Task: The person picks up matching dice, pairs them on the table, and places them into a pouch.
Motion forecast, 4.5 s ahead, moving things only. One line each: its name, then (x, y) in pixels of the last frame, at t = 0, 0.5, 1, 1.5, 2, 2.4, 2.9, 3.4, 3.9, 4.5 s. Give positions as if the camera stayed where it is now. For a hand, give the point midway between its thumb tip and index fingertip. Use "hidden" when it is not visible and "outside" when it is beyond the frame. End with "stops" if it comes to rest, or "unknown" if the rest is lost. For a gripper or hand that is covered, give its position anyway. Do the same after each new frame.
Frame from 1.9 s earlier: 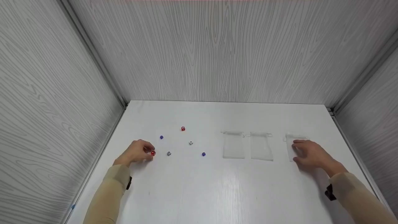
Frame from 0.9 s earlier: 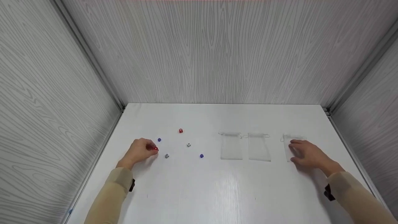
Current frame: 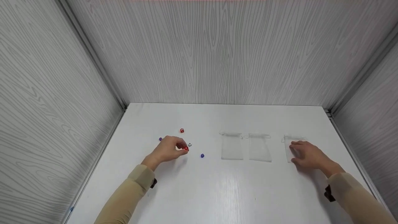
red die: (186, 149) (204, 154) (218, 163) (226, 170) stops
left hand: (185, 147) (203, 153) (217, 161) (223, 168) (225, 169) (225, 170) (220, 159) (205, 143) (190, 132) (179, 125)

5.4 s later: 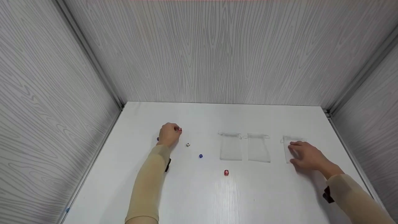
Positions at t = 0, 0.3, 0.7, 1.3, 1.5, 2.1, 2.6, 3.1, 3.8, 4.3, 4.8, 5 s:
red die: (180, 129) (179, 129) (184, 129) (201, 141) (207, 147) (218, 167) (221, 172) stops
sheer white drawstring pouch: (294, 149) (294, 149) (294, 149) (294, 149) (294, 149) (294, 149) (294, 149) (294, 149) (293, 150) (290, 148) (279, 145) (271, 142)
left hand: (178, 127) (177, 127) (182, 128) (199, 139) (206, 145) (217, 164) (220, 170) (221, 170) (209, 154) (208, 149) (220, 147) (225, 145)
right hand: (286, 150) (286, 150) (287, 150) (287, 150) (287, 150) (287, 150) (286, 150) (286, 151) (287, 151) (288, 147) (279, 140) (274, 136)

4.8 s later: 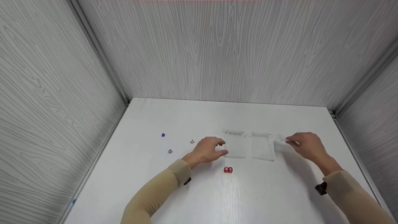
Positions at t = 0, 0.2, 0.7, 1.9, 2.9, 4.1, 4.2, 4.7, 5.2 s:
sheer white drawstring pouch: (283, 144) (276, 141) (258, 136) (247, 133) (246, 135) (243, 142) stops
left hand: (224, 144) (230, 142) (248, 131) (238, 125) (235, 127) (236, 133) (238, 134) stops
right hand: (284, 139) (278, 134) (263, 130) (256, 126) (253, 128) (246, 138) stops

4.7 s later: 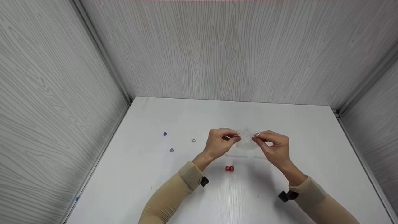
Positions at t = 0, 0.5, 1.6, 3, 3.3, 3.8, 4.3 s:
red die: (228, 168) (228, 168) (228, 168) (226, 161) (231, 153) (243, 144) (247, 152)
sheer white drawstring pouch: (246, 139) (247, 141) (259, 144) (260, 147) (259, 148) (255, 149) (255, 150)
left hand: (238, 134) (240, 136) (229, 156) (225, 159) (230, 151) (241, 143) (246, 139)
right hand: (251, 135) (248, 135) (263, 138) (263, 139) (261, 140) (259, 142) (257, 141)

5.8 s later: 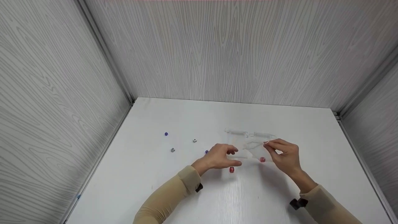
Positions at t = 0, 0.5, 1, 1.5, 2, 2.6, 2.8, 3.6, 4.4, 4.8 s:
red die: (231, 169) (231, 169) (232, 169) (232, 169) (237, 156) (243, 142) (246, 141) (257, 159) (233, 151) (235, 156)
red die: (262, 159) (262, 160) (262, 160) (262, 161) (261, 161) (262, 162) (261, 161) (262, 159) (237, 151) (240, 156)
sheer white drawstring pouch: (257, 151) (257, 152) (257, 152) (257, 152) (256, 152) (257, 153) (256, 153) (256, 150) (246, 146) (246, 148)
left hand: (237, 154) (232, 164) (229, 167) (229, 167) (235, 155) (242, 141) (245, 140) (243, 140) (240, 138) (238, 136)

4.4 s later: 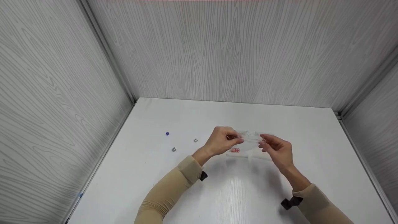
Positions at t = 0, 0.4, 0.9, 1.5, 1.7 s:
red die: (233, 150) (235, 155) (251, 152) (264, 151) (276, 156)
red die: (238, 150) (240, 155) (256, 151) (269, 151) (282, 157)
sheer white drawstring pouch: (246, 145) (247, 147) (258, 143) (273, 144) (286, 149)
left hand: (240, 137) (239, 136) (231, 128) (248, 128) (257, 133)
right hand: (258, 137) (258, 139) (278, 135) (306, 137) (317, 141)

